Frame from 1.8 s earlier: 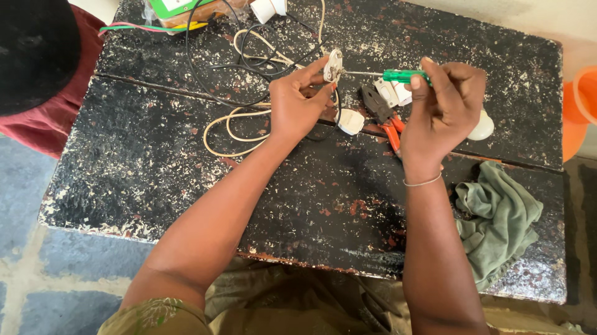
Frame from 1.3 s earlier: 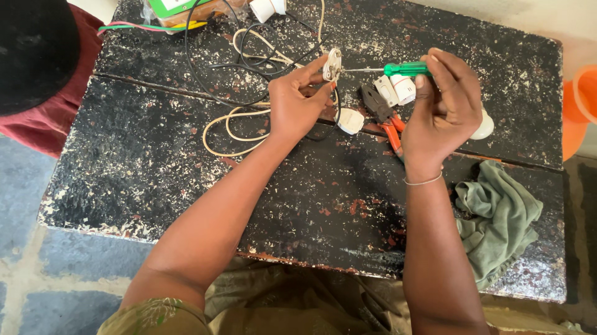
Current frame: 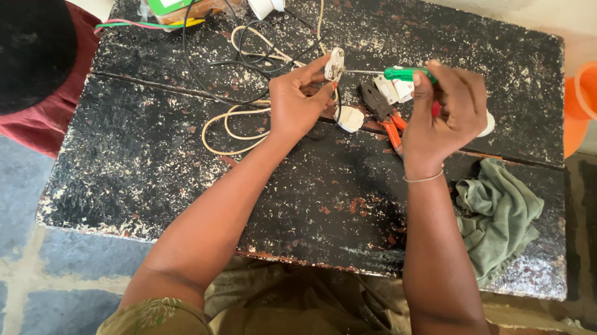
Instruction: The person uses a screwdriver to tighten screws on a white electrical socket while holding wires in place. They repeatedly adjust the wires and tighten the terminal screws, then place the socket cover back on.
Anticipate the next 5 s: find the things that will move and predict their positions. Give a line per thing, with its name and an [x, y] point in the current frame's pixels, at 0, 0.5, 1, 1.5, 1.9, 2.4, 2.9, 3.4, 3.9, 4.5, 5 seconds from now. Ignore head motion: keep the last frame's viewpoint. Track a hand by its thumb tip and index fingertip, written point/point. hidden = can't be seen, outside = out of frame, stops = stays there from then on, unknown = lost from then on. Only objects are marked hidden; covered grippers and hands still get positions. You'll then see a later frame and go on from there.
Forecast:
green-handled screwdriver: [389, 73] [386, 72] [387, 76] [385, 76] [388, 74] [386, 77] [389, 75] [402, 70] [386, 77] stops
right hand: [417, 73]/[431, 63] [415, 73]/[428, 57] [410, 76]/[426, 66] [405, 74]/[423, 70] [407, 73]/[426, 62] [402, 75]/[420, 76] [404, 75]/[423, 61] [424, 72]/[448, 49] [405, 82]/[411, 69] [402, 81]/[410, 67] [396, 80]/[417, 60]

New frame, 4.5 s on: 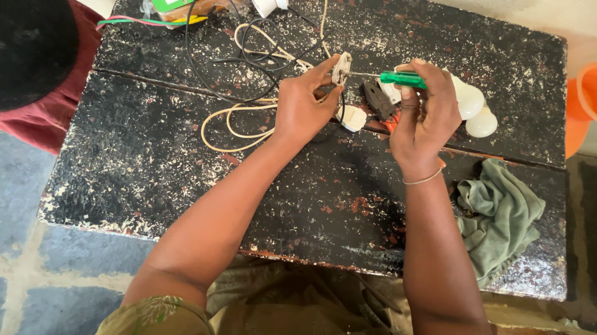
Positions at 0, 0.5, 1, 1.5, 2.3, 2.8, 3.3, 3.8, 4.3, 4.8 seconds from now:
green-handled screwdriver: [386, 77] [389, 79] [395, 76] [394, 83] [392, 79] [388, 79] [388, 78] [391, 80] [562, 59] [528, 102]
cream wire: [231, 124] [231, 122] [232, 123] [231, 122] [231, 123] [231, 123] [231, 123] [230, 121] [241, 119] [247, 117]
black wire: [243, 61] [243, 60] [244, 61] [243, 61] [243, 61] [242, 61] [241, 63] [241, 61] [252, 57] [257, 61]
right hand: [407, 81]/[415, 66] [401, 79]/[422, 59] [422, 75]/[438, 53] [422, 75]/[427, 60] [401, 82]/[424, 72] [404, 76]/[412, 60] [405, 78]/[424, 61] [403, 77]/[424, 76] [562, 72]/[568, 87] [530, 104]/[540, 111]

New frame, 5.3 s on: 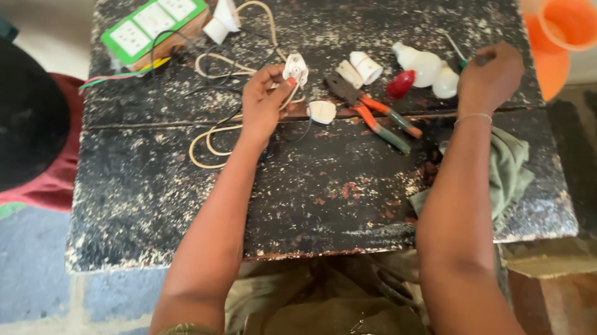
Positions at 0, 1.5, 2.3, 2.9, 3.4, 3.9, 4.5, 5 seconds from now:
green-handled screwdriver: [463, 61] [442, 72] stops
white plug body with pins: [296, 70] [296, 75] [307, 76] [309, 79] [310, 81] [306, 81] [315, 82] [317, 95]
white plug cover: [322, 112] [325, 74] [323, 79] [319, 84] [314, 88] [307, 88] [318, 88] [328, 105]
cream wire: [215, 141] [214, 144] [218, 142] [212, 137] [213, 137] [220, 134] [216, 133] [217, 124]
black wire: [210, 90] [203, 90] [203, 98] [201, 97] [210, 92] [220, 87] [204, 90] [192, 94]
left hand: [289, 84]/[288, 75] [294, 89]/[288, 87] [303, 102]/[302, 68] [308, 99]/[303, 74] [303, 96]/[296, 73] [301, 95]/[299, 77] [313, 100]/[306, 76] [309, 111]/[312, 100]
right hand: [479, 59]/[481, 55] [313, 87]/[322, 54] [302, 95]/[316, 60] [312, 90]/[318, 61] [329, 79]/[335, 57] [469, 91]/[467, 82] [476, 81]/[469, 80] [378, 58]/[379, 53]

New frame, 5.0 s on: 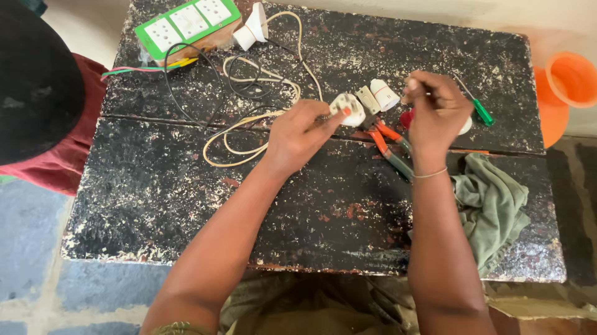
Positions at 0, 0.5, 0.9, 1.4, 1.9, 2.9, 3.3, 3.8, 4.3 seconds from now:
white plug body with pins: [348, 109] [356, 122] [353, 123] [354, 128] [352, 127] [351, 130] [351, 130] [350, 133] [350, 122]
white plug cover: [353, 118] [359, 132] [357, 133] [356, 138] [355, 138] [353, 138] [352, 139] [350, 140] [353, 132]
cream wire: [244, 126] [258, 115] [260, 113] [264, 111] [263, 110] [264, 107] stops
black wire: [224, 93] [227, 88] [229, 87] [233, 85] stops
left hand: [336, 124]/[343, 114] [331, 142]/[352, 129] [332, 141]/[351, 129] [334, 139]/[349, 132] [333, 140]/[347, 132] [332, 140]/[344, 132] [330, 140]/[343, 132] [328, 141]/[342, 132] [330, 136]/[342, 126]
right hand: [410, 79]/[413, 75] [377, 107]/[379, 102] [369, 119]/[370, 99] [365, 123]/[360, 97] [362, 125]/[356, 100] [362, 126]/[350, 110] [363, 128]/[350, 111] [363, 131]/[346, 117] [378, 100]/[378, 80]

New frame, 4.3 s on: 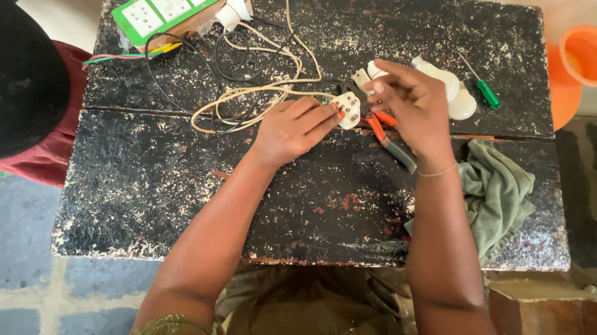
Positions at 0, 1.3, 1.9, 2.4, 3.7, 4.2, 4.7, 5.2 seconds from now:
green-handled screwdriver: [480, 84] [480, 84] [480, 84] [480, 84] [538, 52] [394, 49] [378, 63] [372, 63]
white plug body with pins: [347, 110] [340, 102] [334, 103] [333, 104] [341, 76] [345, 76] stops
white plug cover: [350, 121] [340, 111] [335, 114] [334, 113] hidden hidden hidden hidden
cream wire: [252, 92] [248, 89] [245, 88] [245, 86] [247, 73] [253, 74] stops
black wire: [218, 72] [215, 69] [215, 68] [215, 67] [211, 55] [217, 61] stops
left hand: [325, 126]/[337, 115] [326, 99]/[334, 101] [323, 97]/[328, 104] [322, 98]/[327, 105] [330, 69]/[332, 77] [335, 72]/[337, 81] stops
right hand: [378, 84]/[377, 61] [351, 102]/[353, 91] [364, 103]/[339, 104] [384, 94]/[363, 87] [542, 64]/[549, 55] [417, 59]/[430, 47] [404, 66]/[434, 36] [398, 67]/[424, 33]

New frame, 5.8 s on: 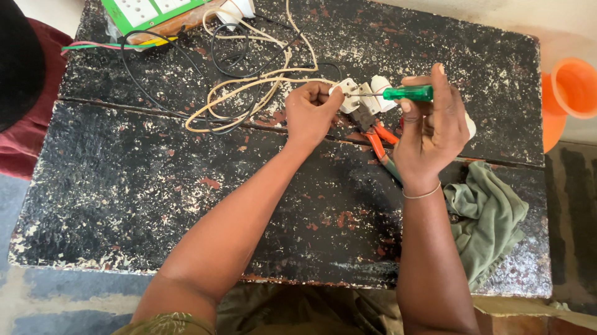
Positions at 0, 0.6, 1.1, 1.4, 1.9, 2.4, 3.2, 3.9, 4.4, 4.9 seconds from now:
right hand: [406, 94]/[436, 69] [404, 93]/[433, 68] [401, 95]/[420, 71] [412, 87]/[425, 63] [406, 86]/[416, 70] [409, 84]/[433, 68] [414, 83]/[439, 69] [411, 81]/[428, 83] [399, 80]/[414, 70] [406, 82]/[424, 77]

